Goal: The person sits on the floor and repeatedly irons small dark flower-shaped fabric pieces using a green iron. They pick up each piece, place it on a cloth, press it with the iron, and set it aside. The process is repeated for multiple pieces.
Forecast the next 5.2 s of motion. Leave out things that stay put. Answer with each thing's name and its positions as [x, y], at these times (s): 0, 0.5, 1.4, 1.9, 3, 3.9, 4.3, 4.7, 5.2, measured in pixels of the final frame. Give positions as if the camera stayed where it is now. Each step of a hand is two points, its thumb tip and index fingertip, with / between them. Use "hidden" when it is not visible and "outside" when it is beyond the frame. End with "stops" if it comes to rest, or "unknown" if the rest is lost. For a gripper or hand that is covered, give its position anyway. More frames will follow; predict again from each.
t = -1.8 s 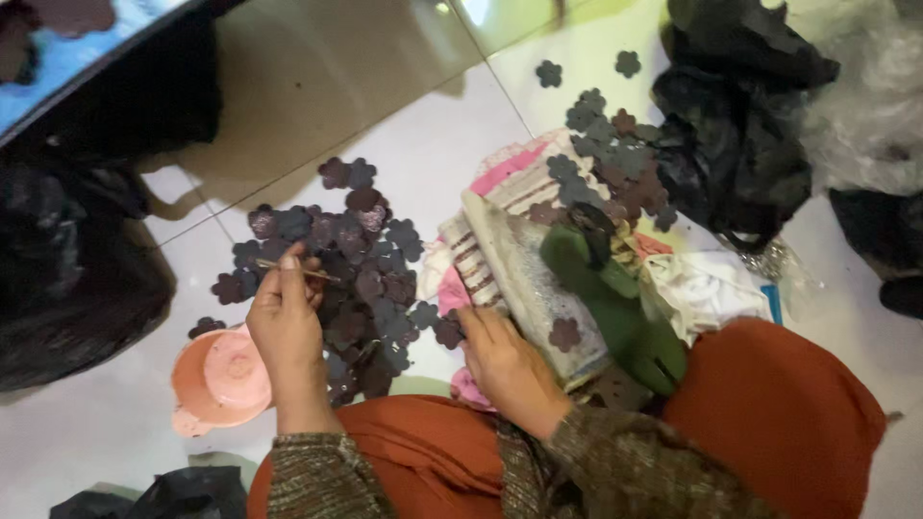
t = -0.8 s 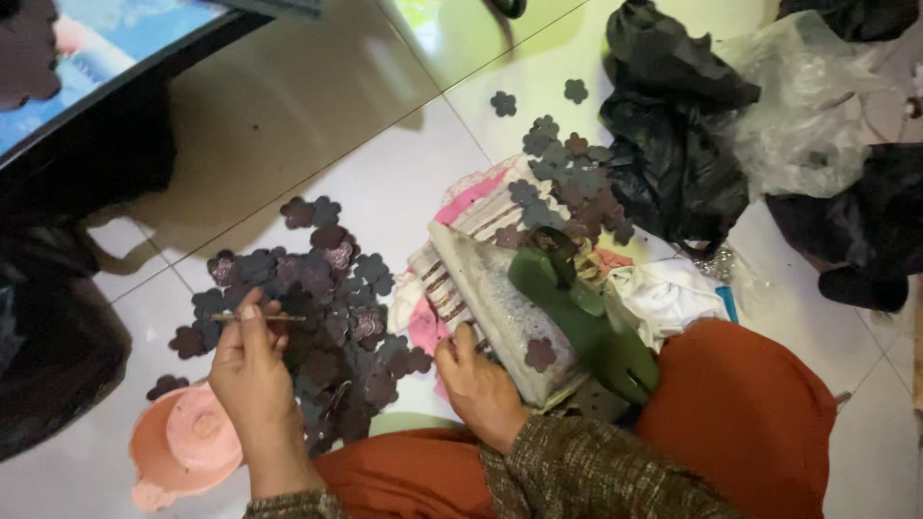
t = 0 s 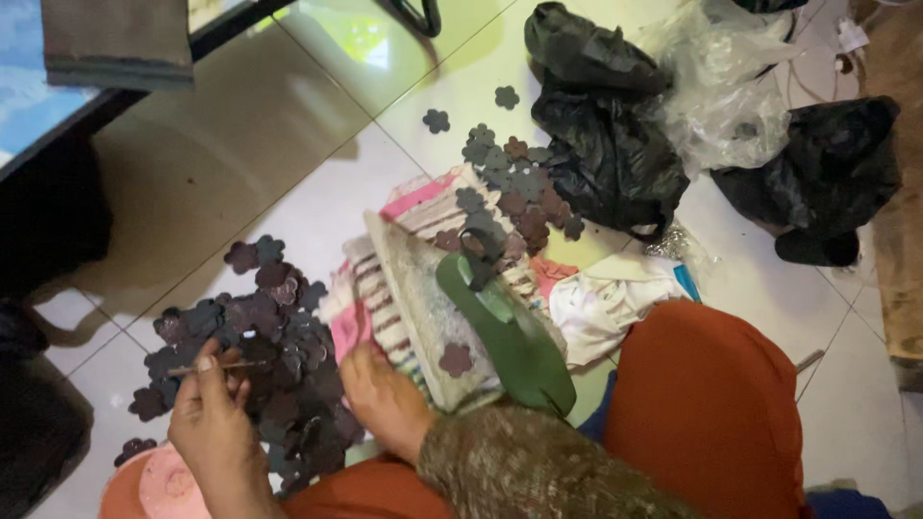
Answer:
thin metal punch: [216, 368] [219, 366] [237, 388] [224, 407] [243, 404] [437, 418] [453, 409] [455, 390] [467, 392]
pink cloth: [349, 329] [374, 392] stops
left hand: [204, 358]/[218, 342] [209, 356]/[222, 344] [225, 370]/[241, 359] [206, 385]/[227, 373] [228, 381]/[248, 363] [451, 408]/[441, 385] [465, 399]/[446, 376] [471, 387]/[460, 371] [478, 396]/[474, 383]
right hand: [349, 378]/[345, 345] [442, 485]/[409, 453] [622, 449]/[630, 417] [797, 356]/[753, 365] [800, 428]/[776, 422] [766, 356]/[777, 333] [535, 414]/[555, 315] [535, 405]/[553, 308] [531, 405]/[550, 312]

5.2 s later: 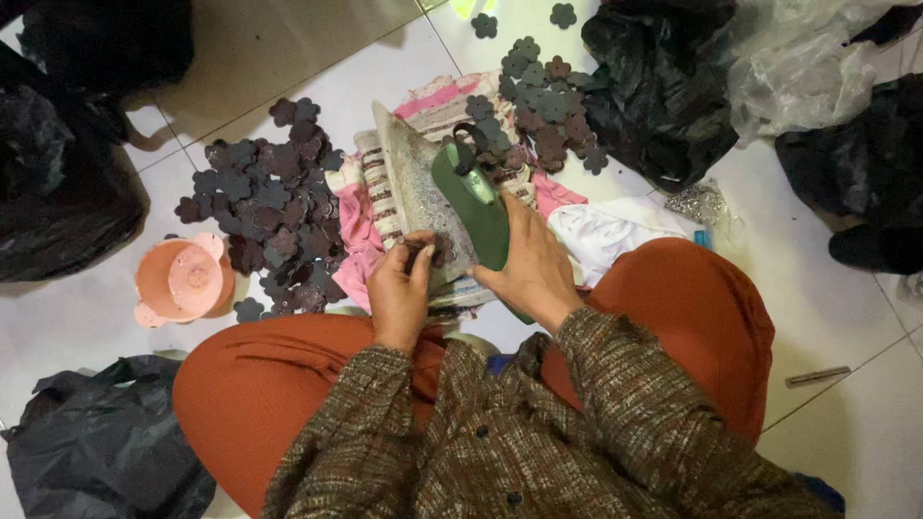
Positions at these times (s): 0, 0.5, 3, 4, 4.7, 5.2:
green shoe-last-shaped iron: [479, 216] [479, 217] [554, 247] [467, 224] stops
thin metal punch: [420, 245] [432, 247] [419, 251] [426, 265] [192, 273] [189, 257]
brown flower-shaped piece: [440, 251] [440, 251] hidden [463, 255] [498, 222] hidden
left hand: [428, 251]/[429, 241] [438, 251]/[441, 236] [423, 259]/[422, 241] [432, 269]/[431, 248] [187, 272]/[181, 253] [178, 254]/[180, 236]
right hand: [473, 273]/[512, 191] [468, 276]/[518, 192] [437, 357]/[466, 268] [459, 263]/[465, 238] [490, 237]/[495, 200] [297, 267]/[287, 237]

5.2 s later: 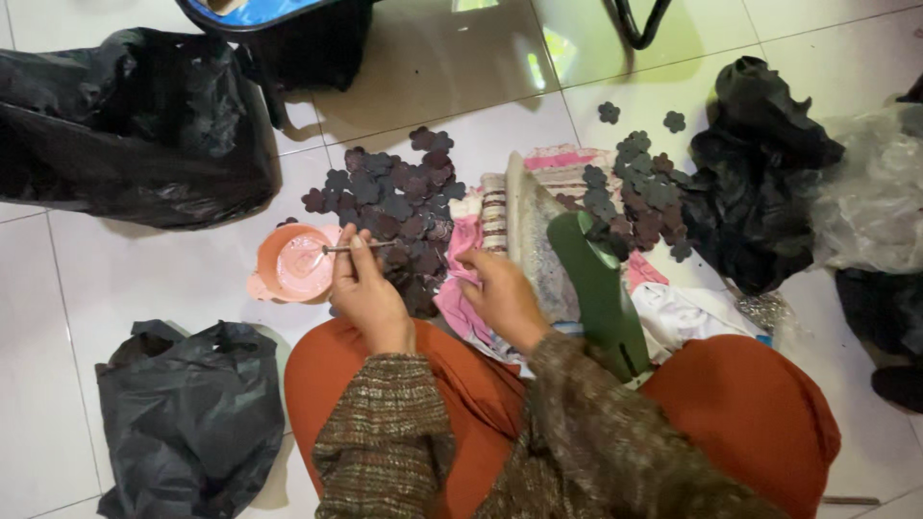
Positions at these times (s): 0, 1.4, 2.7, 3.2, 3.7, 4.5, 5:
green shoe-last-shaped iron: [597, 293] [597, 293] [597, 293] [597, 293] [617, 287] [618, 287] [611, 273]
thin metal punch: [359, 247] [413, 246] [361, 237] [454, 249] [531, 272] [551, 277] [578, 297]
left hand: [356, 242]/[355, 226] [411, 240]/[411, 226] [354, 232]/[355, 219] [464, 249]/[459, 232] [541, 279]/[543, 271] [556, 285]/[558, 275] [572, 301]/[583, 293]
right hand: [456, 280]/[456, 252] [583, 302]/[585, 286] [446, 219]/[453, 214] [548, 291]/[552, 288] [643, 302]/[662, 267] [636, 322]/[656, 279] [616, 343]/[663, 275]

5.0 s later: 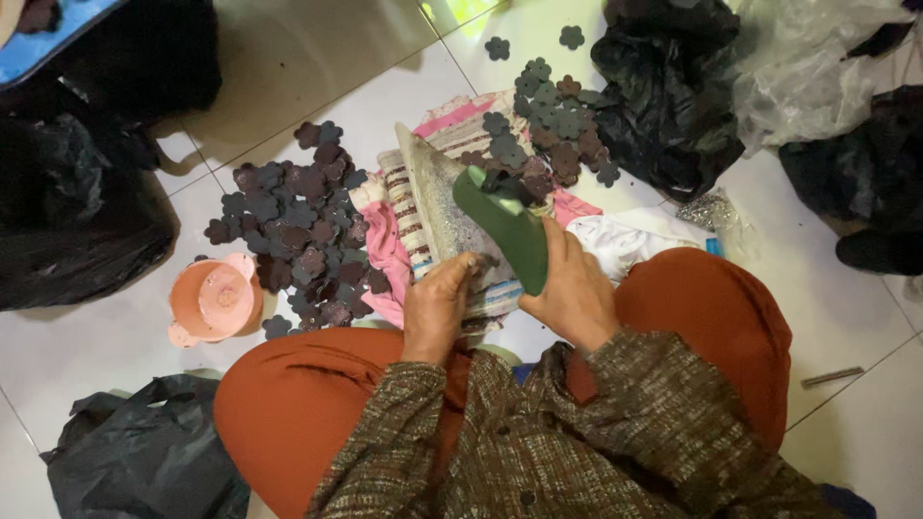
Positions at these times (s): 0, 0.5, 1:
green shoe-last-shaped iron: [506, 228] [781, 337] [511, 285]
left hand: [468, 270]/[477, 259] [465, 276]/[468, 264] [456, 278]/[459, 275]
right hand: [524, 300]/[554, 217] [580, 381]/[657, 275] [536, 376]/[561, 276]

